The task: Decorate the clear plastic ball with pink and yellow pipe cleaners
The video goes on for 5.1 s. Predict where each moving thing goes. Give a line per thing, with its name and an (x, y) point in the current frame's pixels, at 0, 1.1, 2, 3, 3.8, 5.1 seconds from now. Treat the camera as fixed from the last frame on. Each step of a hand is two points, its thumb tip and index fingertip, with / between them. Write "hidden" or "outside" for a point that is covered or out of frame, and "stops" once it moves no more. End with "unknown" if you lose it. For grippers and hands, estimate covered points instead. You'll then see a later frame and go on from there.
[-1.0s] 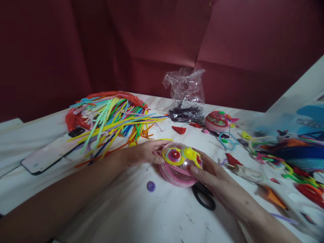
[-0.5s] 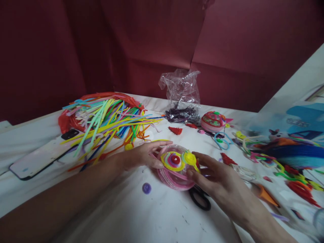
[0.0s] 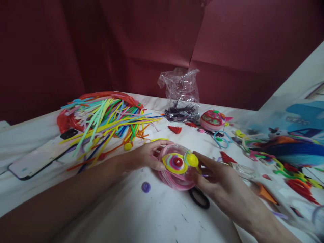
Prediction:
left hand: (166, 172)/(174, 146) (164, 167)/(172, 145) (170, 170)/(174, 146) (168, 161)/(153, 156) (169, 160)/(174, 147) (171, 163)/(176, 146)
right hand: (189, 173)/(181, 160) (187, 173)/(184, 153) (178, 170)/(190, 147) (176, 166)/(187, 152) (178, 167)/(187, 151) (180, 166)/(187, 150)

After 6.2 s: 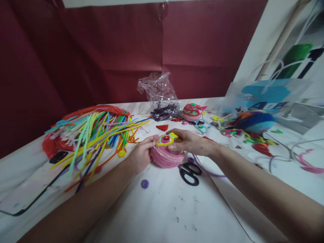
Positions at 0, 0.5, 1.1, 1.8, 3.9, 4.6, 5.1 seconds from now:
clear ball with pink wrapping and yellow eyes: (167, 151) (165, 152) (163, 150) (159, 149) (160, 146) (162, 148) (167, 153)
left hand: (157, 143)/(161, 135) (156, 141)/(165, 137) (145, 136)/(163, 135) unknown
right hand: (167, 148)/(164, 139) (172, 123)/(164, 128) (165, 157)/(172, 128) (172, 155)/(172, 128) unknown

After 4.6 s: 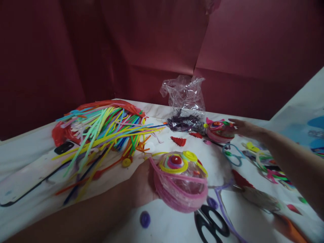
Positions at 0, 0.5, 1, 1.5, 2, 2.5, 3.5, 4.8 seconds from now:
clear ball with pink wrapping and yellow eyes: (180, 181) (188, 193) (195, 210) (196, 204) (192, 203) stops
left hand: (165, 156)/(183, 156) (163, 164)/(185, 166) (182, 178)/(197, 184) (179, 187)/(181, 192) (170, 185)/(172, 196) (172, 187)/(175, 196) (172, 195)/(176, 199) (180, 201)/(184, 209)
right hand: (227, 119)/(226, 118) (221, 205)/(211, 157) (203, 208)/(201, 173) (195, 190)/(195, 174) (190, 188)/(194, 173) (189, 189)/(197, 179) (189, 190)/(198, 182) (189, 227)/(203, 163)

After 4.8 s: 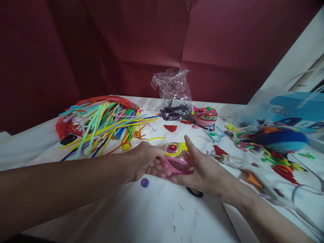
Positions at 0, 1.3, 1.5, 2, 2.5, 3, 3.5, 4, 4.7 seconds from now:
clear ball with pink wrapping and yellow eyes: (177, 161) (176, 161) (176, 159) (175, 157) (175, 158) (174, 158) (175, 158) (174, 158) (171, 153)
left hand: (167, 160)/(169, 163) (173, 159)/(178, 142) (173, 157)/(176, 142) (171, 155)/(175, 140) (174, 159)/(176, 142) (172, 157)/(173, 141) (167, 152)/(175, 140) (172, 155)/(173, 139) (175, 151)/(168, 140)
right hand: (174, 176)/(186, 137) (182, 168)/(183, 136) (182, 166)/(185, 139) (182, 158)/(185, 138) (182, 160)/(183, 143) (180, 158)/(180, 142) (181, 159)/(180, 142) (180, 158)/(179, 142) (172, 155)/(181, 141)

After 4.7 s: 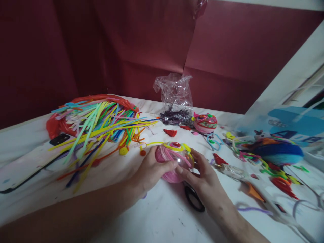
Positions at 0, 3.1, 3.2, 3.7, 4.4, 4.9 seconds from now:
clear ball with pink wrapping and yellow eyes: (174, 162) (179, 167) (180, 167) (179, 166) (179, 163) (178, 163)
white hot glue gun with orange trigger: (257, 184) hidden (230, 169) (230, 169) (228, 165) (227, 165)
left hand: (179, 161)/(170, 147) (178, 152)/(184, 144) (178, 153)/(187, 150) (181, 173)/(188, 152) (185, 166)/(182, 148) (184, 162)/(181, 148)

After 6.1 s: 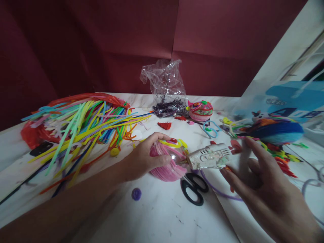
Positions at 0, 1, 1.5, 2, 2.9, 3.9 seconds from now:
white hot glue gun with orange trigger: (224, 155) hidden hidden (277, 172) stops
left hand: (172, 157)/(171, 142) (171, 158)/(170, 142) (171, 154)/(167, 139) (168, 154)/(165, 140) (164, 153)/(157, 141) (161, 153)/(152, 133)

